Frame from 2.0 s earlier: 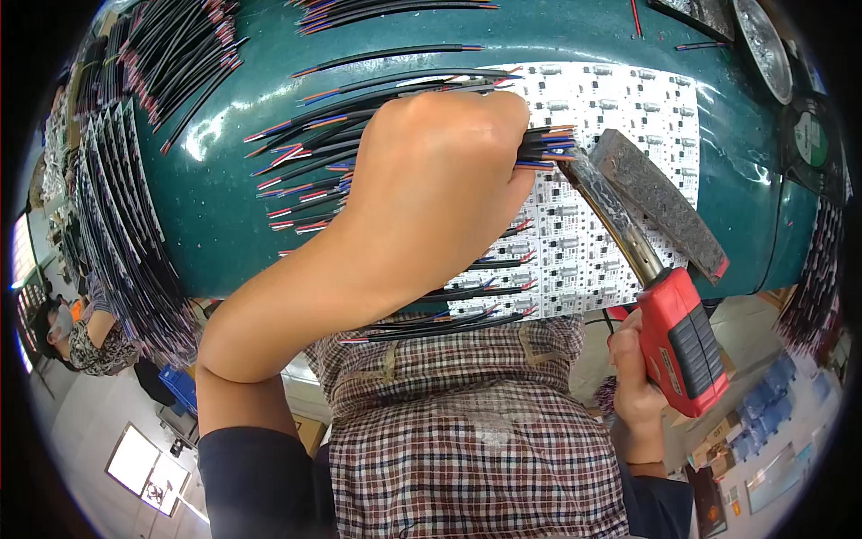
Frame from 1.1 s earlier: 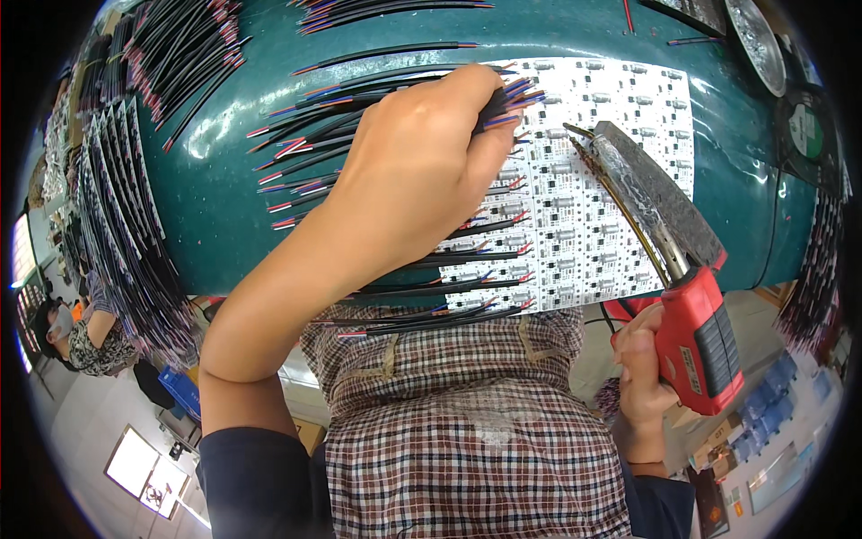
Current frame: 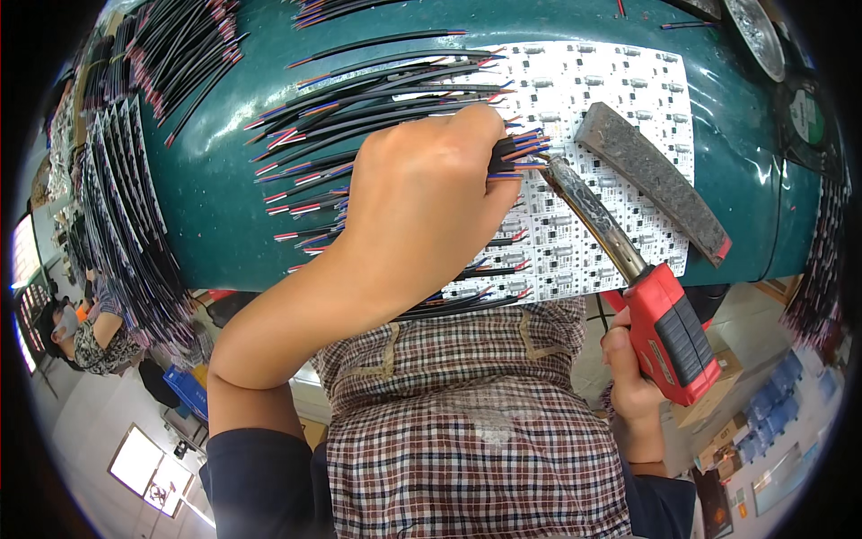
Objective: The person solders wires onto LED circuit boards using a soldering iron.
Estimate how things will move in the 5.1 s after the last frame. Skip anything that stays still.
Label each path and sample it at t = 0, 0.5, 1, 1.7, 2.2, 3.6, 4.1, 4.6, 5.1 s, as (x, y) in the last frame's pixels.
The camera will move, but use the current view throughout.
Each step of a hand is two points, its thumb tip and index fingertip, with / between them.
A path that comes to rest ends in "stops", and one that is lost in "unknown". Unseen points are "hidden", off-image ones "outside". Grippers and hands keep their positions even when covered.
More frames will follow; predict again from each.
red soldering gun: (649, 280) (655, 291) (649, 297) (654, 328) (632, 314) (641, 331) (643, 343) (631, 318) (623, 314)
bundle of blue-tipped black wires: (504, 155) (505, 149) (508, 153) (492, 154) (502, 196) (507, 188) (489, 201) (496, 196) (493, 195)
left hand: (506, 161)/(486, 155) (505, 157)/(489, 150) (507, 161)/(490, 147) (492, 143)/(492, 123) (508, 193)/(494, 186) (511, 193)/(500, 179) (482, 174)/(482, 154) (497, 197)/(492, 183) (504, 201)/(494, 191)
right hand: (600, 337)/(611, 313) (616, 335)/(624, 313) (595, 345)/(604, 324) (610, 365)/(623, 335) (581, 356)/(591, 338) (586, 362)/(597, 345) (585, 372)/(592, 358) (580, 355)/(591, 336) (577, 353)/(587, 335)

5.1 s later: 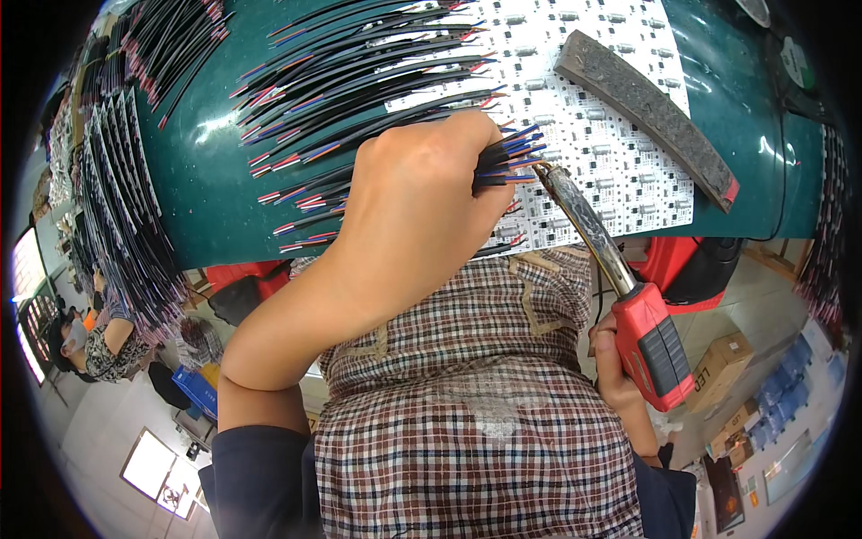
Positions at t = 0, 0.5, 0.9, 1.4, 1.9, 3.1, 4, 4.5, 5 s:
red soldering gun: (634, 296) (642, 305) (635, 304) (640, 317) (651, 310) (639, 309) (645, 327) (695, 345) (649, 313)
bundle of blue-tipped black wires: (490, 162) (502, 165) (499, 163) (509, 176) (491, 140) (496, 184) (518, 192) (500, 153) (489, 196)
left hand: (503, 168)/(491, 157) (504, 175)/(496, 156) (506, 171)/(499, 148) (495, 181)/(498, 154) (488, 161)/(484, 140) (495, 189)/(484, 173) (486, 199)/(493, 180) (484, 168)/(482, 150) (493, 188)/(492, 177)
right hand: (586, 339)/(596, 319) (590, 343)/(600, 327) (587, 345)/(597, 328) (589, 350)/(599, 335) (592, 345)/(604, 332) (585, 346)/(595, 329) (592, 354)/(603, 343) (643, 368)/(645, 360) (596, 350)/(606, 333)

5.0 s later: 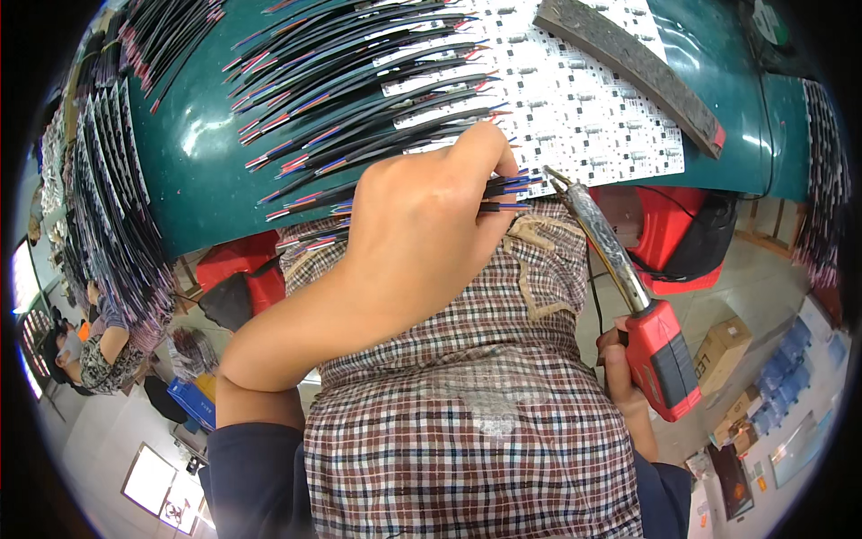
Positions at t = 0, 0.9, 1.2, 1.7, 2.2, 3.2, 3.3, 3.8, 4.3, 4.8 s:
red soldering gun: (648, 311) (637, 303) (633, 302) (642, 308) (691, 303) hidden (810, 110) (657, 50) (673, 80) (782, 164)
bundle of blue-tipped black wires: (493, 190) (509, 186) (499, 174) (507, 176) (512, 83) hidden hidden hidden hidden hidden
white LED circuit board panel: (527, 69) (527, 69) (527, 69) (527, 69) (527, 69) (523, 98) (547, 102) (554, 122) (478, 146) (478, 146)
gray metal bar with red end: (634, 67) (634, 67) (634, 67) (634, 67) (634, 67) (634, 67) (634, 67) (640, 98) (652, 126) (669, 130)
left hand: (497, 181)/(496, 170) (501, 183)/(493, 179) (508, 177)/(494, 169) (506, 179)/(494, 174) (455, 97)/(486, 74) (512, 210)/(577, 149) (519, 205)/(586, 155) (521, 227)/(593, 183) (388, 148)/(435, 97) outside
right hand: (595, 349)/(604, 331) (585, 339)/(597, 323) (585, 343)/(596, 324) (591, 340)/(598, 328) (641, 327)/(641, 325) unknown

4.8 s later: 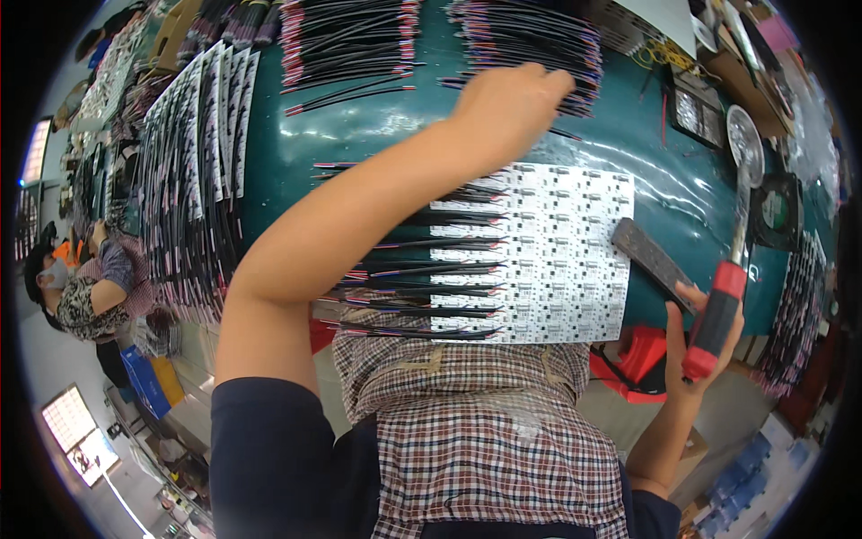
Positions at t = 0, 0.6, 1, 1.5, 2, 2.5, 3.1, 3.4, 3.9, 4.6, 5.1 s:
red soldering gun: (731, 269) (718, 318) (711, 330) (718, 333) (712, 299) (641, 246) (630, 246) (647, 250) (636, 253) (633, 265) (652, 266)
bundle of red-and-white-tipped black wires: hidden (372, 71) (338, 28) (304, 52) (412, 21) (495, 148) (501, 155) (504, 154) (501, 144) (502, 142) (498, 136)
left hand: (545, 109)/(555, 96) (368, 79)/(376, 59) (338, 31)/(337, 20) (278, 9)/outside (448, 26)/(435, 21) (507, 156)/(494, 140) (495, 165)/(495, 145) (499, 165)/(496, 142) (506, 157)/(495, 138) (505, 155)/(489, 135) (506, 149)/(498, 124)
right hand: (669, 307)/(713, 289) (639, 348)/(659, 336) (631, 355)/(653, 347) (636, 355)/(676, 338) (658, 357)/(669, 314) (603, 312)/(619, 282) (595, 303)/(605, 292) (605, 306)/(615, 290) (600, 308)/(608, 298) (594, 315)/(605, 309) (602, 314)/(612, 313)

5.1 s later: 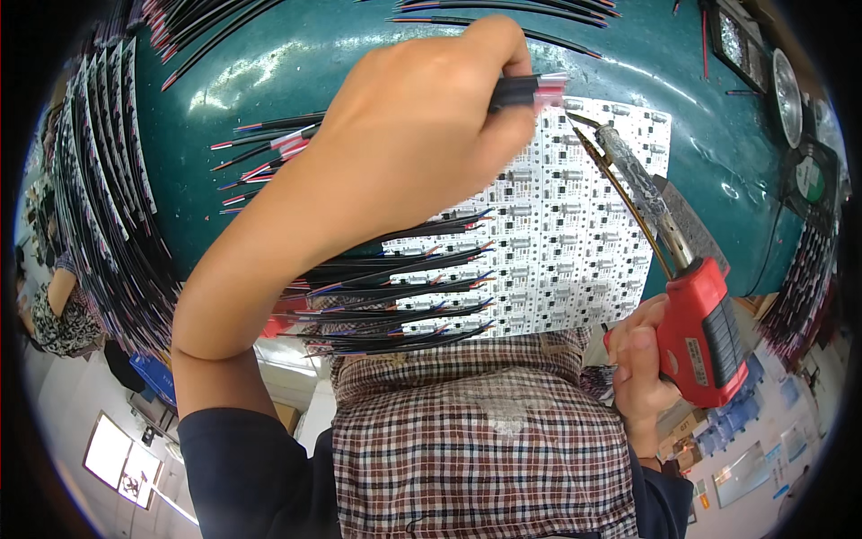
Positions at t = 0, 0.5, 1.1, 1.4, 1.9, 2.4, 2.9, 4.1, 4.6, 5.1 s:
red soldering gun: (692, 275) (690, 289) (656, 269) (653, 267) (661, 273) (665, 279) (650, 284) (657, 303) (645, 291) (655, 294)
bundle of red-and-white-tipped black wires: (502, 93) (497, 104) (501, 148) (503, 149) (496, 129) (501, 123) (500, 114) (511, 168) stops
left hand: (514, 110)/(502, 75) (515, 109)/(503, 84) (487, 153)/(494, 129) (489, 153)/(495, 132) (503, 143)/(493, 118) (507, 139)/(492, 109) (509, 142)/(485, 117) (504, 175)/(500, 153) (509, 172)/(491, 155) (512, 170)/(494, 152)
right hand: (627, 326)/(638, 322) (630, 333)/(636, 333) (603, 324)/(612, 316) (603, 323)/(611, 319) (606, 327)/(619, 317) (603, 332)/(616, 319) (600, 332)/(607, 327) (602, 347)/(613, 329) (594, 336)/(602, 326) (590, 344)/(598, 327)

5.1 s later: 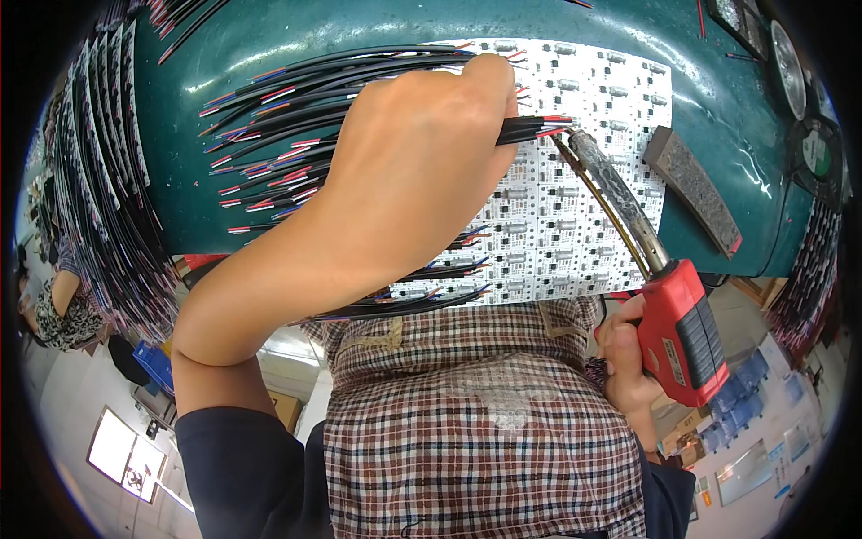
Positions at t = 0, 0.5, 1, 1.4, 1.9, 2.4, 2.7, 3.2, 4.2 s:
red soldering gun: (668, 275) (653, 278) (656, 287) (657, 287) (671, 292) (661, 300) (647, 290) (653, 292) (644, 298)
bundle of red-and-white-tipped black wires: (509, 129) (510, 111) (508, 101) (511, 109) (500, 90) (506, 164) (496, 168) (496, 166) (493, 143)
left hand: (510, 133)/(489, 112) (508, 131)/(491, 105) (516, 124)/(495, 100) (506, 127)/(487, 107) (506, 107)/(494, 89) (489, 168)/(501, 145) (486, 172)/(493, 149) (491, 173)/(484, 145) (511, 167)/(498, 128)
right hand: (600, 331)/(607, 312) (599, 330)/(606, 319) (595, 341)/(602, 319) (594, 340)/(602, 315) (607, 339)/(609, 319) (603, 345)/(614, 328) (601, 336)/(607, 317) (599, 337)/(605, 330) (588, 346)/(596, 328)

